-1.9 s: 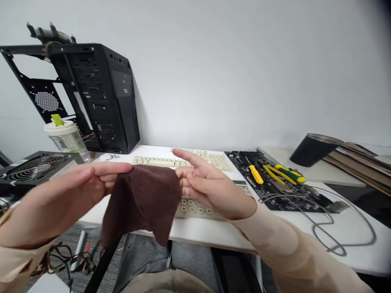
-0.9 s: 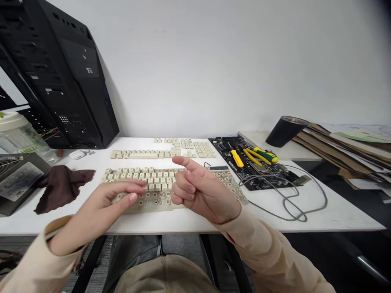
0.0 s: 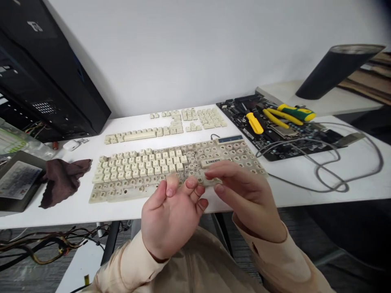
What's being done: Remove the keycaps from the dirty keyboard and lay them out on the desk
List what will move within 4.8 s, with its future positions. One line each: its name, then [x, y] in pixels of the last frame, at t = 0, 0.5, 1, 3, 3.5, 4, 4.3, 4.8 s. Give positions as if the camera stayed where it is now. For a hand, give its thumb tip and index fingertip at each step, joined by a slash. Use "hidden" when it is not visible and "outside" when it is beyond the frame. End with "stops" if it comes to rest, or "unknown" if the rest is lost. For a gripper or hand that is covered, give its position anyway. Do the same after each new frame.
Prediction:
left hand: [170, 179]/[169, 197] [159, 195]/[157, 222] [155, 200]/[157, 227] [46, 137]/[74, 135] [180, 153]/[185, 152] [180, 150]/[192, 151] [185, 149]/[186, 153] [184, 152]/[181, 157]
right hand: [212, 184]/[210, 177] [169, 198]/[159, 221] [164, 201]/[162, 228] [221, 160]/[211, 146] [193, 148]/[185, 147] [200, 148]/[188, 148] stops

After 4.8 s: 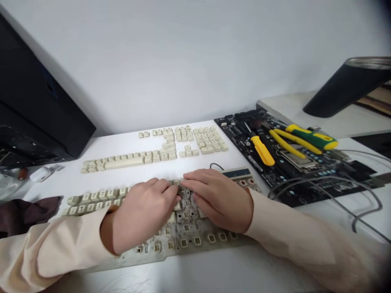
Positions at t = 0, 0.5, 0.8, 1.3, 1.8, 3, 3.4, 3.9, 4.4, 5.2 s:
cream square keycap: hidden hidden hidden hidden [147, 189] [139, 145] hidden hidden hidden hidden
left hand: [176, 195]/[171, 197] [179, 186]/[176, 188] [185, 176]/[181, 179] [178, 168]/[171, 174] [155, 166]/[159, 190] [139, 147]/[144, 144] [150, 141]/[156, 143] [155, 139]/[159, 141] [155, 136]/[158, 141] [158, 136]/[158, 141]
right hand: [195, 192]/[181, 188] [189, 192]/[180, 189] [190, 191]/[184, 188] [188, 191]/[178, 183] [188, 193]/[179, 183] [191, 195]/[178, 183] [191, 193]/[177, 180] [190, 194]/[179, 181] [193, 194]/[175, 178] [195, 193]/[177, 177]

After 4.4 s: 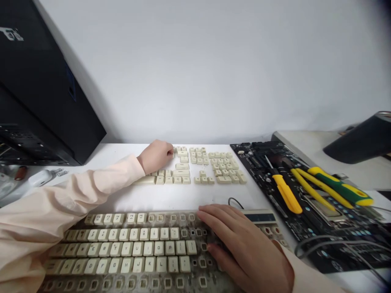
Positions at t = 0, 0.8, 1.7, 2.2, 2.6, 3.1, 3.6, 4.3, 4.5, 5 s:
left hand: [170, 155]/[171, 159] [172, 154]/[171, 159] [178, 150]/[176, 152] [209, 258]/[201, 255] [207, 253]/[207, 251] [217, 248]/[204, 250] [231, 254]/[204, 252] [227, 247]/[208, 251] [212, 231]/[212, 233] [197, 248]/[215, 238]
right hand: [214, 238]/[193, 214] [216, 237]/[196, 213] [212, 238]/[197, 214] [214, 237]/[198, 213] [217, 238]/[199, 211] [214, 236]/[199, 206] [214, 232]/[201, 205] [213, 231]/[201, 207] [214, 228]/[200, 209] [215, 229]/[199, 208]

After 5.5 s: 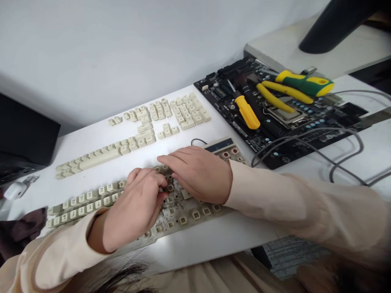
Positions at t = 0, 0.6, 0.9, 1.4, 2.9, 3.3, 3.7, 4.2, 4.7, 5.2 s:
left hand: [158, 189]/[164, 191] [153, 187]/[161, 194] [152, 190]/[159, 195] [149, 185]/[160, 172] [124, 176]/[118, 188] [121, 174]/[116, 189] [127, 169]/[112, 189] [118, 169]/[112, 189] [114, 174]/[109, 189] [86, 150]/[86, 174]

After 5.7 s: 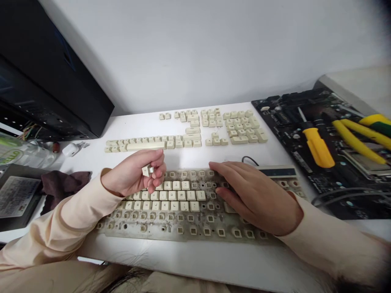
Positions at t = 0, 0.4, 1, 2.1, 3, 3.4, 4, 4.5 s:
cream square keycap: [147, 171] [147, 186] hidden [157, 174] [157, 183] [158, 196] [165, 195] [132, 120]
left hand: [164, 150]/[153, 165] [171, 180]/[173, 167] [172, 183]/[173, 170] [170, 180]/[173, 176] [162, 194]/[168, 183] [162, 216]/[174, 195] [172, 212]/[175, 199] [132, 124]/[136, 121]

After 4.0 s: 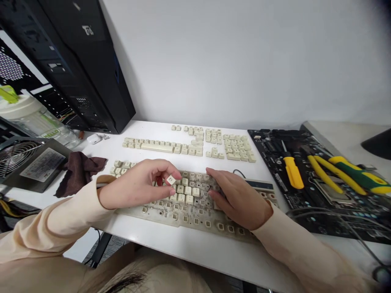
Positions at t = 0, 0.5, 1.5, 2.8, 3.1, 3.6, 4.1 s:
cream square keycap: [171, 180] [153, 122] [169, 126] stops
left hand: [176, 189]/[179, 182] [154, 126]/[156, 124] [167, 129]/[172, 123] [168, 128]/[173, 125] [169, 127]/[172, 124] [164, 120]/[171, 125] [182, 196]/[193, 174]

